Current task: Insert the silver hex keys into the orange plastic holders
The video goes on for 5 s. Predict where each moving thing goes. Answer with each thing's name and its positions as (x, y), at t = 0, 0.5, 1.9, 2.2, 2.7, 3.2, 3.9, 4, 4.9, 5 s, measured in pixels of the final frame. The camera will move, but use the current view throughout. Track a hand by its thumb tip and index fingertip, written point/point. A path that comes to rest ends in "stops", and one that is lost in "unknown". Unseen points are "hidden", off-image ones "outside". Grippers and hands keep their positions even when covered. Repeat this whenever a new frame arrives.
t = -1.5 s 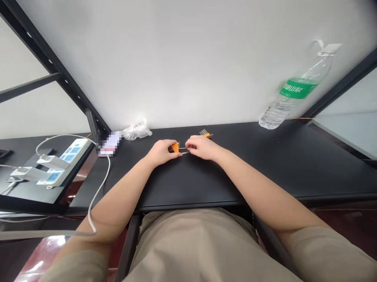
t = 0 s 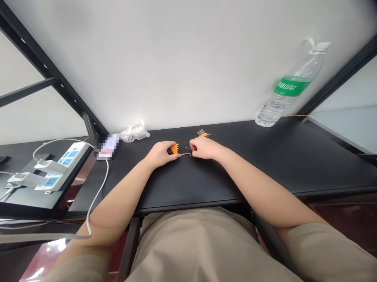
silver hex key: (189, 148) (183, 150) (181, 149) (178, 148) (178, 149) hidden hidden hidden hidden hidden
right hand: (196, 155)/(196, 153) (190, 152)/(190, 154) (186, 147)/(184, 150) (183, 150)/(179, 151) (187, 148)/(185, 151) (191, 151)/(190, 153) (190, 152)/(190, 154) stops

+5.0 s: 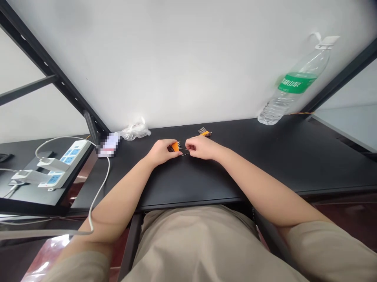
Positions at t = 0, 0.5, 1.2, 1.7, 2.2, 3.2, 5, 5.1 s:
silver hex key: (184, 149) (183, 149) (178, 142) hidden hidden hidden hidden hidden
left hand: (182, 154)/(177, 151) (182, 154)/(178, 149) (182, 148)/(178, 140) (178, 147)/(175, 140) (181, 154)/(178, 145) (180, 154)/(178, 147) (107, 125)/(97, 116) unknown
right hand: (193, 152)/(192, 152) (191, 151)/(191, 153) (183, 145)/(178, 146) (193, 150)/(191, 151) (192, 156)/(192, 156) (188, 155)/(188, 157) (185, 151)/(180, 146) (182, 154)/(177, 146)

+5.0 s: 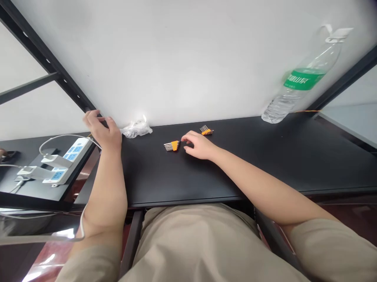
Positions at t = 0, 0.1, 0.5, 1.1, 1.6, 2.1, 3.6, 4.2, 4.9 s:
orange plastic hex key holder: (175, 146) (175, 146) (175, 145) (167, 137) stops
orange plastic hex key holder: (207, 132) (207, 132) (205, 132) (182, 148) (179, 151) (186, 147) (176, 147) stops
bunch of silver hex keys: (204, 128) (204, 128) (203, 129) (177, 145) (175, 149) (182, 150) (195, 146) (201, 151) (200, 147)
right hand: (187, 149)/(182, 144) (184, 152)/(178, 144) (205, 128)/(202, 126) (189, 148)/(186, 139) (182, 153)/(183, 154) (182, 138)/(185, 146) (191, 131)/(200, 139) (190, 140)/(198, 143) (208, 142)/(201, 140)

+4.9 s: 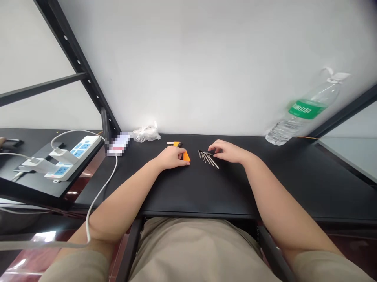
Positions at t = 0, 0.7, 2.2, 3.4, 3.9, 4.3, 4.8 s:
bunch of silver hex keys: (208, 158) (199, 163) (194, 153) stops
silver hex key: hidden hidden (199, 160) (192, 158) (192, 159) (191, 163) (190, 162)
right hand: (216, 155)/(209, 152) (207, 156)/(196, 153) (206, 160)/(206, 160) (201, 157)/(194, 161) (201, 158)/(195, 161) (195, 164)/(190, 163) (199, 158)/(198, 159)

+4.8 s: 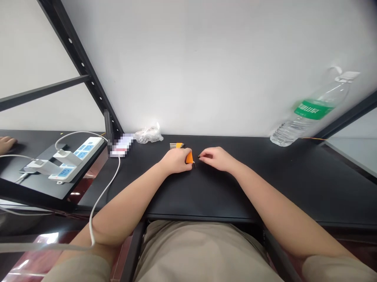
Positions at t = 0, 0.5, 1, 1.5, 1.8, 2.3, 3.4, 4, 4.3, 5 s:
silver hex key: hidden (203, 155) (199, 159) (199, 158) (198, 159) (197, 160) (194, 160) hidden hidden hidden
silver hex key: hidden hidden hidden hidden hidden hidden (205, 153) (202, 161) stops
right hand: (203, 159)/(202, 161) (211, 157)/(208, 157) (207, 163)/(206, 163) (206, 160)/(202, 161) (206, 159)/(202, 161) (207, 159)/(200, 161) (212, 154)/(209, 155) (211, 166)/(210, 166) (209, 163)/(205, 163) (207, 161)/(204, 162)

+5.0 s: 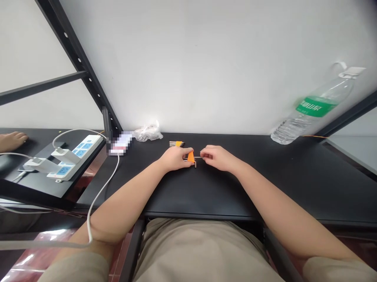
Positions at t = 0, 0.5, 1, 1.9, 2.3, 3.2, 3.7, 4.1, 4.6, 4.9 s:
silver hex key: hidden hidden hidden (205, 157) (198, 157) (196, 157) hidden hidden hidden hidden
silver hex key: hidden hidden hidden hidden hidden hidden (205, 149) (206, 149) (206, 154) (200, 157)
right hand: (207, 159)/(203, 160) (205, 156)/(205, 157) (201, 158)/(195, 159) (212, 161)/(213, 161) (204, 160)/(204, 161) (202, 159)/(200, 161) (211, 152)/(207, 151) (212, 152)/(206, 151) (211, 156)/(212, 159) (206, 161)/(205, 161)

